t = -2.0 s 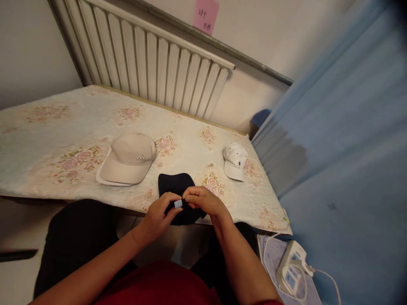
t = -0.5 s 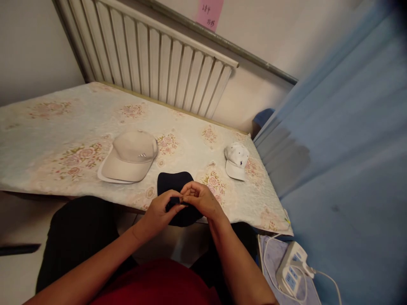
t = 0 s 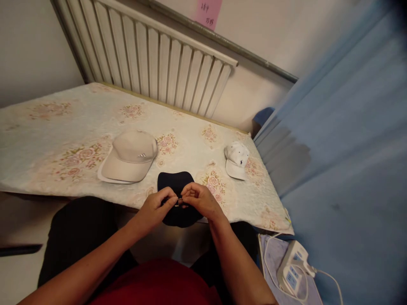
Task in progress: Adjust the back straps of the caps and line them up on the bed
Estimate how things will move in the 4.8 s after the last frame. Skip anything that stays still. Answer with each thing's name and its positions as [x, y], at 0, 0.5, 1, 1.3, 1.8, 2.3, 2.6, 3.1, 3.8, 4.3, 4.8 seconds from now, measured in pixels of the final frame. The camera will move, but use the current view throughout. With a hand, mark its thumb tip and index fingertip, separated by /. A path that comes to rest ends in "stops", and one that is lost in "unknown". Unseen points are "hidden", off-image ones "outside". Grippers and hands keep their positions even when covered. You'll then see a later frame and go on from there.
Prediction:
left hand: [177, 197]/[175, 204] [173, 192]/[169, 199] [175, 194]/[168, 200] [177, 195]/[168, 197] [180, 194]/[173, 197] [178, 197]/[172, 201] [174, 197]/[169, 201] [174, 202]/[169, 203] [171, 205]/[169, 206] [177, 203]/[179, 201] [183, 203]/[178, 204]
right hand: [182, 200]/[183, 195] [196, 210]/[191, 204] [203, 195]/[202, 193] [202, 194]/[200, 193] [187, 204]/[185, 195] [177, 205]/[178, 198] [180, 204]/[180, 197] [182, 204]/[180, 197] [184, 205]/[181, 199] [185, 205]/[181, 199] [184, 205]/[183, 201]

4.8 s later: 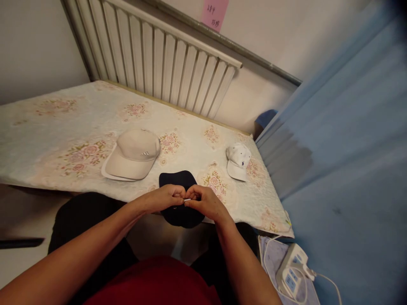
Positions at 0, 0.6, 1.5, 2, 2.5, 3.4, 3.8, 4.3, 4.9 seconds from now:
dark navy baseball cap: [181, 198] [183, 199] [190, 180] [205, 171] [193, 183] [191, 186] [189, 187] [193, 180] [195, 180]
left hand: [185, 202]/[181, 203] [181, 195]/[183, 199] [165, 167]/[163, 167] [178, 175]/[179, 175] [180, 182]/[178, 182] [180, 188]/[180, 189] [179, 190]/[174, 191] [178, 177]/[175, 177] [177, 180]/[179, 176]
right hand: [186, 203]/[186, 200] [189, 199]/[187, 193] [211, 167]/[212, 168] [202, 168]/[206, 168] [190, 178]/[191, 182] [184, 183]/[186, 190] [191, 171]/[186, 177] [192, 174]/[196, 177] [187, 175]/[192, 180]

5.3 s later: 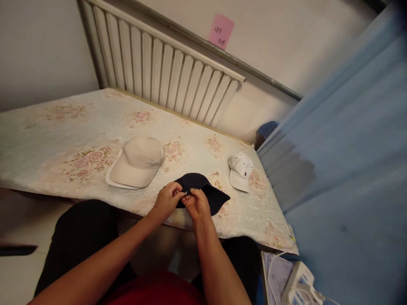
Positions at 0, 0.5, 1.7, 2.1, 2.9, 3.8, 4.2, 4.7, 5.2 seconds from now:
left hand: [183, 193]/[181, 194] [183, 191]/[178, 192] [183, 191]/[179, 195] [183, 195]/[178, 199] [183, 197]/[179, 198] [174, 204]/[172, 206] [175, 201]/[180, 197] [178, 203]/[182, 199] [178, 203]/[182, 198]
right hand: [190, 189]/[195, 191] [192, 190]/[194, 190] [186, 197]/[189, 194] [185, 198]/[188, 194] [184, 199]/[188, 194] [187, 196]/[191, 192] [186, 196]/[188, 192] [187, 194]/[189, 196] [186, 190]/[189, 197]

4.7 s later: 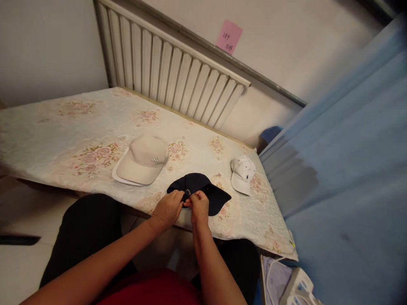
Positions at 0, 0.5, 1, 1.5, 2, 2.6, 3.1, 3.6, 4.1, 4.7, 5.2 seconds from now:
dark navy baseball cap: [199, 192] [199, 192] [199, 191] [201, 186] [197, 184] [193, 183] [192, 182] [192, 182] [191, 182] [193, 185] [194, 186]
left hand: [181, 201]/[185, 197] [182, 202]/[185, 196] [175, 198]/[173, 183] [177, 188]/[180, 175] [177, 183]/[181, 172] [174, 181]/[177, 173] [173, 181]/[177, 172] [174, 178]/[176, 173] stops
right hand: [191, 193]/[193, 195] [190, 189]/[192, 196] [197, 184]/[196, 189] [196, 178]/[198, 181] [192, 170]/[194, 176] [192, 165]/[193, 171] [189, 163]/[188, 169] [185, 165]/[183, 169] [184, 165]/[182, 169] [175, 182]/[172, 176] [176, 197]/[172, 182]

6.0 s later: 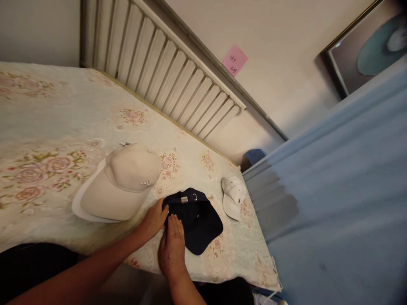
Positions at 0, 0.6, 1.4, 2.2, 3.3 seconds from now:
left hand: [167, 205]/[168, 200] [168, 206]/[169, 199] [173, 203]/[171, 195] [175, 206]/[180, 205] [172, 202]/[184, 211]
right hand: [170, 236]/[168, 215] [165, 226]/[169, 207] [176, 218]/[172, 206] [179, 215]/[174, 210] [222, 205]/[222, 193]

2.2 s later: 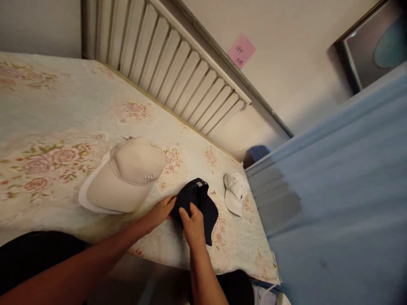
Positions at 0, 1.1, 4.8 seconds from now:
dark navy baseball cap: [195, 208] [200, 214] [190, 242]
left hand: [178, 200]/[182, 199] [175, 195]/[187, 205] [183, 216]/[187, 216]
right hand: [182, 209]/[178, 204] [226, 200]/[226, 188] unknown

